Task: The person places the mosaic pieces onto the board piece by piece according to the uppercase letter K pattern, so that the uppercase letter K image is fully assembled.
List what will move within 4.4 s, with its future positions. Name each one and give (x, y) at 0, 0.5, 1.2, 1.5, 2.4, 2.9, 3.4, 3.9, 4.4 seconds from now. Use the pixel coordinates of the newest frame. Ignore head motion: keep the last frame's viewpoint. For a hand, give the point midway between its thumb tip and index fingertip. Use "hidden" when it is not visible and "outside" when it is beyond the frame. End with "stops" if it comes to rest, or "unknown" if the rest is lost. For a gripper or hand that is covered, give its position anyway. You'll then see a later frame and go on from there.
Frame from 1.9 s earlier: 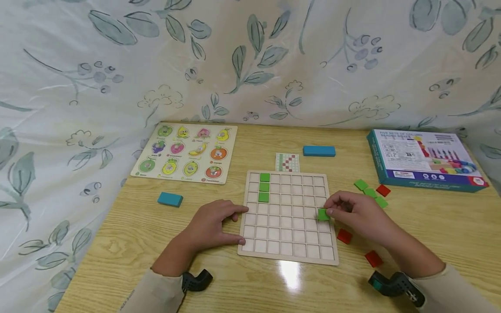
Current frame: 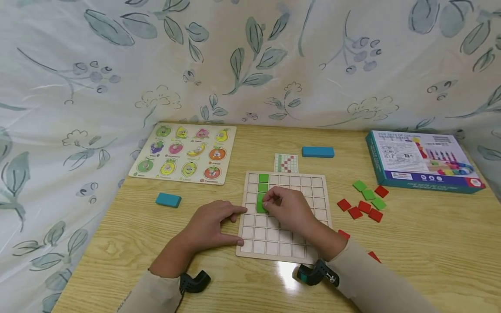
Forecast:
right hand: (265, 205) (264, 212) (264, 213) (264, 212) (280, 206) (299, 197) (330, 188) (356, 180) (359, 186)

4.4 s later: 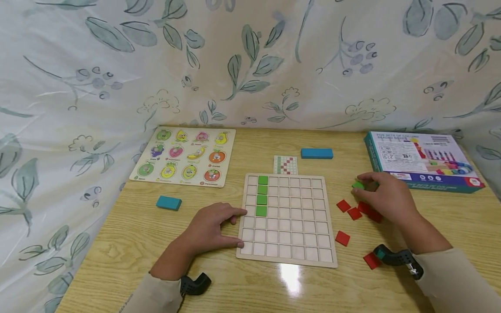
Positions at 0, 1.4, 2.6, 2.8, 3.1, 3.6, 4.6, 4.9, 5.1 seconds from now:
green square tile: (358, 185) (350, 188) (323, 195) (317, 198) (306, 203) (290, 210) (263, 221) (261, 223) (260, 223)
right hand: (358, 186) (352, 191) (324, 197) (317, 199) (307, 204) (291, 212) (264, 224) (262, 226) (261, 227)

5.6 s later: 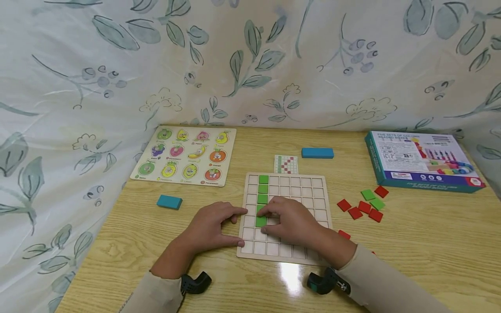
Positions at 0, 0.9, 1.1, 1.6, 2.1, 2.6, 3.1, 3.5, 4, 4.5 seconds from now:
green square tile: (368, 195) (368, 195) (368, 195) (368, 195) (368, 195) (368, 194) (367, 194) (364, 193) (338, 198) (296, 213)
right hand: (261, 225) (290, 217) (303, 212) (345, 197) (376, 191) (376, 193) (370, 196) (369, 191) (342, 193) (299, 210)

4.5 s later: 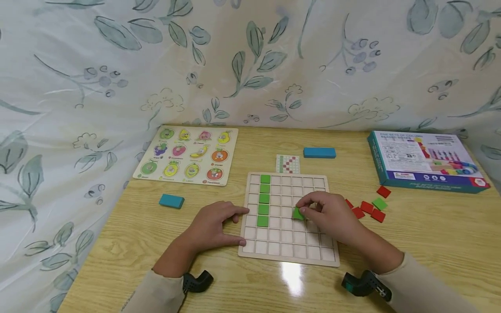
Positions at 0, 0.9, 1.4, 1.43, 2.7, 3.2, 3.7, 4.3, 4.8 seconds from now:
green square tile: (298, 213) (263, 234) stops
right hand: (301, 210) (263, 231) (260, 235) (260, 234) (318, 219) (373, 204) (388, 201) (386, 207) (388, 206)

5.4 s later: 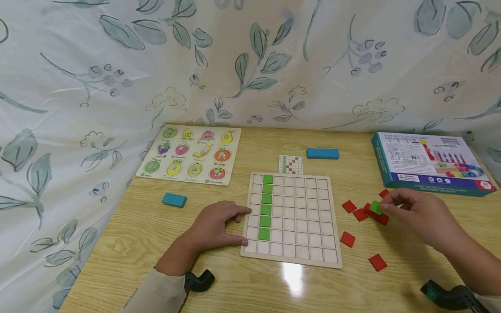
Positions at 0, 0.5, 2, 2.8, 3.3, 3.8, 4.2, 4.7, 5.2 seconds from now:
green square tile: (377, 208) (348, 211) (265, 240) (263, 247) stops
right hand: (385, 206) (357, 209) (269, 240) (265, 249) (268, 249) (286, 246) (316, 244) (361, 249) (375, 260)

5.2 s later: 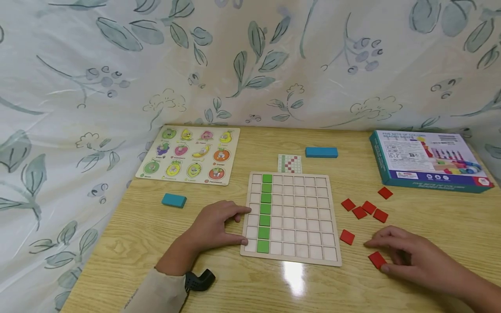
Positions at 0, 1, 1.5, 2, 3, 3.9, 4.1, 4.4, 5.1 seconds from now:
red square tile: (377, 260) (370, 252) (352, 233) (333, 202) (311, 181) stops
right hand: (374, 258) (373, 256) (356, 236) (337, 205) (313, 181) (318, 181) (323, 183) (329, 195) (349, 238)

